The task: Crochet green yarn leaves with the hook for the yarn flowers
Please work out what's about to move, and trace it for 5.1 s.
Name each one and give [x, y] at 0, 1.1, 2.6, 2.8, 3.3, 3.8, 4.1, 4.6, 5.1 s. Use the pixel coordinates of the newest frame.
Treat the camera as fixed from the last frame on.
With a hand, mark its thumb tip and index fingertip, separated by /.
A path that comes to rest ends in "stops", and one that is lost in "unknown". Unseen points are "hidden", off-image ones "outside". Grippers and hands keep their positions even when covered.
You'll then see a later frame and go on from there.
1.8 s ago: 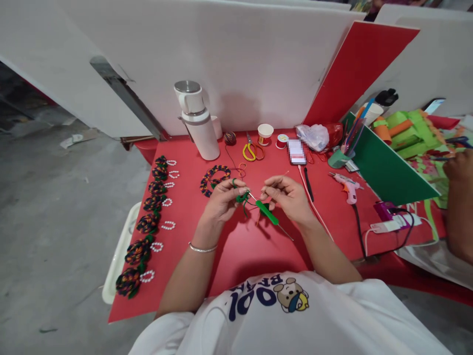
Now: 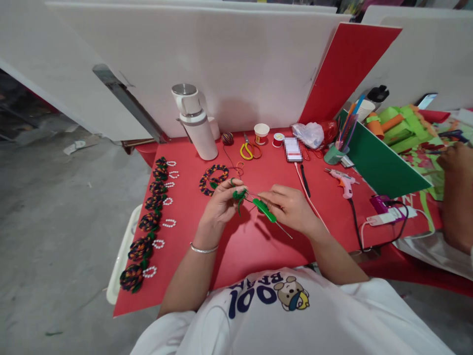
green-handled crochet hook: [265, 210] [262, 212] [258, 219] [253, 213] [250, 198] [276, 192] [279, 192] [284, 192] [281, 198]
green crocheted yarn leaf: [239, 196] [254, 196] [255, 196] [247, 191] [239, 186] [260, 187] [263, 188] [267, 191] [265, 195]
thin craft wire: [256, 195] [263, 194] [267, 194] [265, 192] hidden hidden hidden hidden hidden
left hand: [246, 190]/[239, 184] [260, 192]/[253, 187] [261, 198]/[255, 191] [254, 193]/[248, 187] [243, 180]/[235, 178] [265, 190]/[253, 174] [268, 193]/[250, 168] [271, 196]/[249, 168] [269, 198]/[244, 166]
right hand: [264, 201]/[255, 198] [269, 196]/[263, 193] [274, 194]/[268, 198] [272, 190]/[268, 192] [247, 211]/[247, 182] [263, 188]/[256, 181] [268, 187]/[260, 183] [272, 188]/[265, 186] [270, 198]/[265, 190]

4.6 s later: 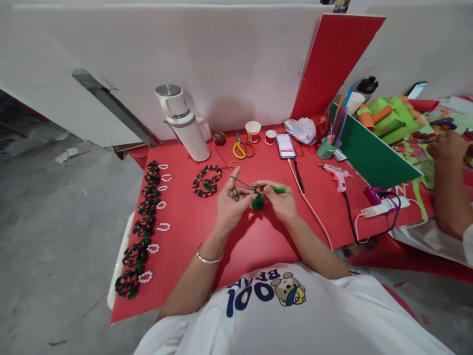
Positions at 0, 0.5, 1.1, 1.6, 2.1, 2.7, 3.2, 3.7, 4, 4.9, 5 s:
green-handled crochet hook: [274, 189] [271, 195] [274, 195] [270, 201] [272, 203] [272, 200] [274, 202] [274, 204] [277, 201] stops
green crocheted yarn leaf: [257, 189] [256, 193] [256, 191] [253, 194] [253, 196] [254, 196] [253, 199] [255, 198] [257, 198] [254, 194] [254, 193]
left hand: [260, 194]/[239, 166] [259, 196]/[233, 165] [257, 197]/[235, 163] [258, 195]/[235, 163] [258, 196]/[229, 164] [259, 198]/[233, 166] [254, 199]/[236, 168] [257, 197]/[238, 168] [257, 199]/[245, 172] stops
right hand: [261, 186]/[255, 184] [259, 196]/[255, 188] [259, 194]/[257, 193] [256, 199]/[253, 193] [259, 200]/[254, 195] [256, 199]/[254, 192] [258, 201]/[254, 199] [260, 200]/[256, 197] [261, 197]/[260, 194] [258, 195]/[256, 191] [259, 195]/[256, 191]

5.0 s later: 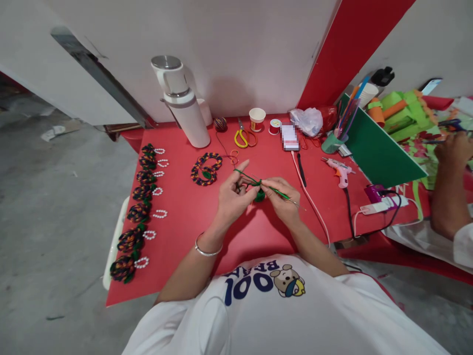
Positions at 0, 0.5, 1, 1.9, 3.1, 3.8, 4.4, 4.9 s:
green-handled crochet hook: [279, 193] [276, 188] [277, 187] [275, 197] [279, 189] [284, 198] [284, 195] [288, 192]
green crocheted yarn leaf: [258, 184] [256, 184] [255, 183] [256, 187] [262, 193] [261, 198] [260, 194] [256, 190]
left hand: [260, 188]/[250, 160] [254, 186]/[255, 175] [255, 186]/[247, 165] [257, 186]/[236, 157] [261, 195]/[246, 162] [258, 193]/[250, 163] [259, 194]/[245, 160] [255, 191]/[240, 159]
right hand: [263, 187]/[260, 183] [259, 185]/[259, 181] [262, 184]/[260, 180] [261, 191]/[257, 188] [269, 189]/[264, 188] [268, 199]/[264, 192] [269, 193]/[263, 191] [274, 189]/[267, 187]

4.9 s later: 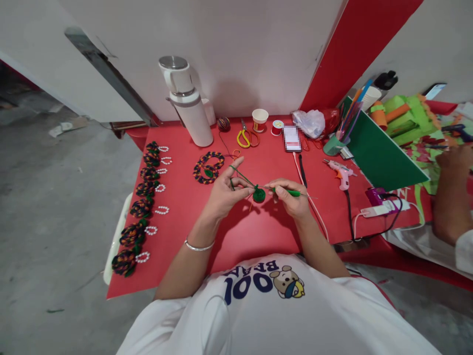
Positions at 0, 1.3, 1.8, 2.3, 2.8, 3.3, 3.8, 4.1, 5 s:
green-handled crochet hook: [289, 191] [289, 193] [287, 194] [289, 196] [279, 191] [282, 191] [285, 192] [290, 193] [301, 197]
green crocheted yarn leaf: [256, 188] [253, 184] [254, 186] [259, 191] [258, 188] [262, 184] [263, 185] [267, 183] [277, 184]
thin craft wire: [263, 187] [262, 186] [262, 185] [266, 191] [262, 176] [268, 175] [273, 179] [276, 178] [285, 175]
left hand: [256, 189]/[242, 158] [255, 187]/[235, 151] [258, 185]/[231, 152] [259, 189]/[233, 153] [260, 185]/[235, 153] [248, 182]/[247, 172] [211, 162]/[234, 158] [244, 188]/[256, 178] [258, 176]/[260, 150]
right hand: [275, 188]/[268, 186] [273, 187]/[266, 188] [272, 188]/[266, 184] [274, 190]/[267, 189] [261, 188]/[262, 189] [263, 187]/[265, 188] [267, 188]/[269, 188] [269, 188]/[272, 188] [280, 190]/[282, 191]

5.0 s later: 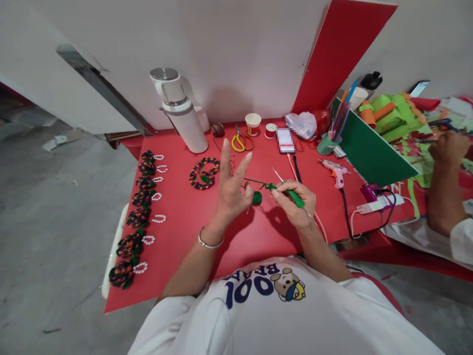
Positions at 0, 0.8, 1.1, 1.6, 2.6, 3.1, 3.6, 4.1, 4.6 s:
green-handled crochet hook: [294, 197] [291, 196] [289, 198] [294, 198] [292, 201] [285, 201] [283, 198] [286, 199] [280, 197]
thin craft wire: [278, 177] [277, 175] [277, 176] [268, 183] [271, 196] hidden hidden hidden hidden
left hand: [252, 180]/[251, 154] [262, 186]/[268, 167] [269, 188]/[264, 164] [260, 191]/[254, 158] [257, 190]/[249, 156] [261, 188]/[245, 156] [264, 191]/[241, 154] [260, 188]/[249, 157] [264, 189]/[239, 155]
right hand: [273, 192]/[275, 192] [272, 190]/[272, 192] [270, 191]/[269, 193] [280, 193]/[272, 186] [275, 194]/[267, 195] [273, 194]/[264, 185] stops

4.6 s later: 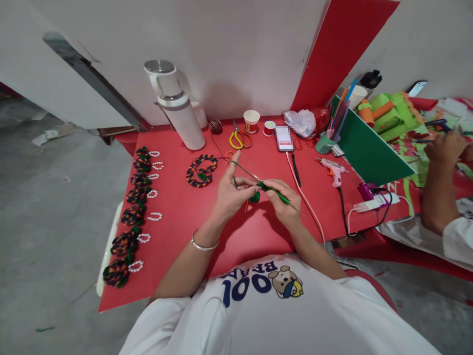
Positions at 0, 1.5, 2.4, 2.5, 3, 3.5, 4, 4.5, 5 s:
green-handled crochet hook: [279, 195] [278, 195] [277, 201] [279, 193] [283, 184] [288, 184] [288, 183] [287, 186] [274, 209]
green crocheted yarn leaf: [262, 185] [264, 190] [265, 191] [264, 192] [260, 196] [261, 196] [261, 193] [258, 194] [260, 188]
left hand: [263, 188]/[237, 152] [263, 188]/[237, 155] [265, 190]/[246, 160] [263, 193]/[247, 161] [257, 198]/[247, 162] [258, 196]/[248, 162] [259, 194]/[247, 160] [257, 193]/[247, 160] [259, 187]/[248, 160]
right hand: [267, 192]/[262, 184] [267, 193]/[263, 181] [264, 198]/[259, 187] [269, 195]/[259, 187] [276, 185]/[265, 190] [277, 185]/[268, 192] [279, 182]/[268, 187] [273, 185]/[265, 192] [259, 204]/[256, 195]

